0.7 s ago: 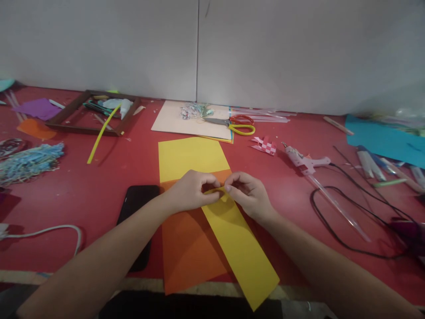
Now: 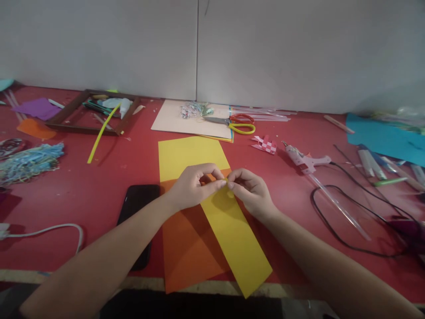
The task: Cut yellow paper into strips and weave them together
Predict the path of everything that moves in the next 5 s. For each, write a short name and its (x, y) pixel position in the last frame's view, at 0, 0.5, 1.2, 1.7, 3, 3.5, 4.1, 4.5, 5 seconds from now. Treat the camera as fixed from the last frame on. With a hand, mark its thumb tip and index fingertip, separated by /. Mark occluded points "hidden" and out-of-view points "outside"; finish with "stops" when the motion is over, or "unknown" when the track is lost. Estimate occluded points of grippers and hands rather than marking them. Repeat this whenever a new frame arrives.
wide yellow paper piece: (233, 234) (212, 188) (207, 164) (183, 144) (212, 184) (193, 173) (188, 169) (210, 171) (214, 215)
left hand: (226, 183)/(222, 186) (194, 146)/(190, 150) (216, 165)/(210, 165) (194, 147)/(190, 147) (200, 148)/(196, 148) (177, 138)/(173, 140) (159, 135)/(169, 137) (193, 150)/(199, 149) (221, 177)/(219, 166)
right hand: (227, 184)/(229, 185) (224, 185)/(227, 185) (232, 173)/(234, 179) (230, 180)/(232, 181) (230, 184)/(232, 186) (227, 191)/(228, 192) (229, 195)/(230, 194) (245, 176)/(247, 178) (238, 173)/(229, 177)

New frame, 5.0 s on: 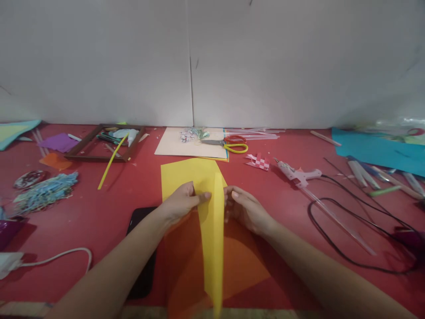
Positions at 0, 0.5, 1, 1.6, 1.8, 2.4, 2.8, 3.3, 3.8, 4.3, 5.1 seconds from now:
wide yellow paper piece: (212, 234) (229, 241) (220, 260) (227, 265) (227, 263) (223, 263) (218, 268) (221, 271) (221, 268) (221, 252) (221, 232)
left hand: (216, 197)/(215, 186) (217, 199)/(211, 178) (215, 203)/(212, 204) (218, 214)/(212, 216) (218, 209)/(211, 213) (217, 206)/(213, 208) (218, 213)/(213, 212) (219, 208)/(213, 213) (219, 205)/(215, 210) (212, 191)/(207, 196) (206, 183)/(203, 173)
right hand: (231, 193)/(225, 196) (227, 200)/(218, 187) (227, 195)/(228, 183) (223, 201)/(223, 200) (225, 199)/(224, 198) (222, 205)/(216, 198) (220, 208)/(223, 210) (219, 210)/(219, 212) (220, 207)/(220, 209) (228, 195)/(230, 197) (227, 193)/(226, 191)

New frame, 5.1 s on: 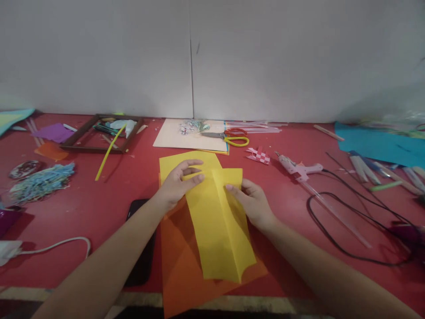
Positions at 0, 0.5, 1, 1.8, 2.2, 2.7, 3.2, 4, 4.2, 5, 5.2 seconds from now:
wide yellow paper piece: (220, 223) (221, 211) (221, 222) (216, 216) (216, 211) (216, 202) (216, 200) (215, 185) (214, 183) (211, 181) (211, 181)
left hand: (205, 175)/(202, 166) (206, 177)/(206, 161) (209, 184)/(213, 178) (205, 180)/(207, 171) (206, 179)/(210, 178) (207, 181)/(209, 177) (206, 179)/(207, 174) (210, 183)/(211, 175) (210, 183)/(211, 174) (211, 189)/(213, 181) (211, 187)/(213, 177)
right hand: (227, 185)/(225, 184) (233, 179)/(232, 177) (234, 179)/(233, 174) (235, 177)/(234, 174) (232, 180)/(231, 175) (232, 181)/(230, 177) (233, 178)/(232, 174) (237, 175)/(234, 172) (235, 177)/(234, 171) (243, 172)/(241, 169) (237, 175)/(235, 172)

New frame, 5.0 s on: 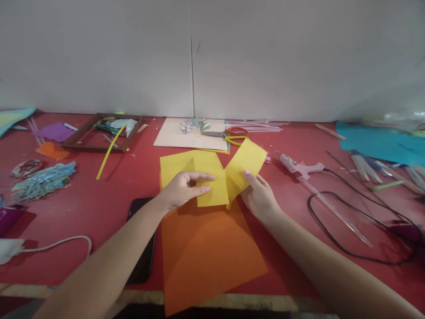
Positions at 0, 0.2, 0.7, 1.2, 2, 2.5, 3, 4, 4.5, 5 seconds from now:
wide yellow paper piece: (212, 180) (212, 179) (212, 180) (210, 175) (210, 174) (210, 179) (210, 171) stops
narrow yellow paper strip: hidden hidden hidden hidden hidden (235, 178) (230, 217) (216, 186) (220, 187) (233, 189)
left hand: (212, 188)/(214, 180) (211, 186)/(213, 176) (210, 185)/(213, 178) (212, 186)/(211, 170) (214, 188)/(214, 182) (210, 181)/(207, 165) (205, 174)/(198, 155) (203, 174)/(200, 170) (207, 180)/(211, 176) (217, 194)/(218, 187)
right hand: (244, 171)/(241, 168) (238, 174)/(235, 171) (236, 175)/(235, 170) (241, 172)/(241, 166) (244, 172)/(242, 169) (249, 172)/(242, 181) (230, 206)/(236, 222) (219, 197)/(223, 179) (220, 195)/(218, 189) (227, 191)/(220, 191)

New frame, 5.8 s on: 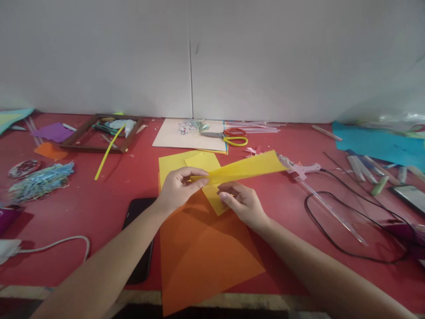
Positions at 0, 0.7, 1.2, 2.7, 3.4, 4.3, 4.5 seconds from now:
narrow yellow paper strip: (244, 168) (254, 178) (254, 178) (255, 176) (256, 174) (255, 165) (240, 166)
left hand: (208, 179)/(206, 175) (218, 189)/(214, 186) (220, 195)/(215, 183) (221, 194)/(218, 191) (210, 182)/(196, 176) (219, 195)/(209, 197) (220, 196)/(211, 198)
right hand: (220, 193)/(219, 193) (228, 186)/(226, 188) (226, 185)/(228, 186) (225, 185)/(227, 189) (239, 174)/(242, 179) (220, 190)/(225, 198) (229, 182)/(233, 191)

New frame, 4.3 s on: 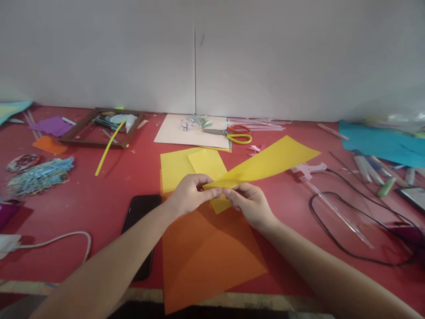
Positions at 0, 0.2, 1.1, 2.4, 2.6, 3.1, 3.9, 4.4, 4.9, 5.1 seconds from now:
narrow yellow paper strip: (262, 164) (246, 164) (221, 186) (216, 208) (216, 207) (216, 202) (219, 199) (219, 203) (219, 210) (219, 210)
left hand: (224, 194)/(213, 196) (224, 194)/(214, 196) (224, 191)/(224, 198) (226, 209)/(221, 193) (228, 211)/(229, 201) (228, 206)/(231, 180) (230, 210)/(231, 179) (231, 217)/(233, 180) (230, 223)/(234, 189) (230, 223)/(234, 186)
right hand: (225, 188)/(229, 197) (234, 180)/(238, 190) (232, 183)/(237, 186) (244, 177)/(252, 177) (244, 177)/(252, 174) (240, 178)/(241, 177) (229, 185)/(232, 190) (236, 179)/(239, 183) (238, 176)/(244, 186) (238, 176)/(244, 186)

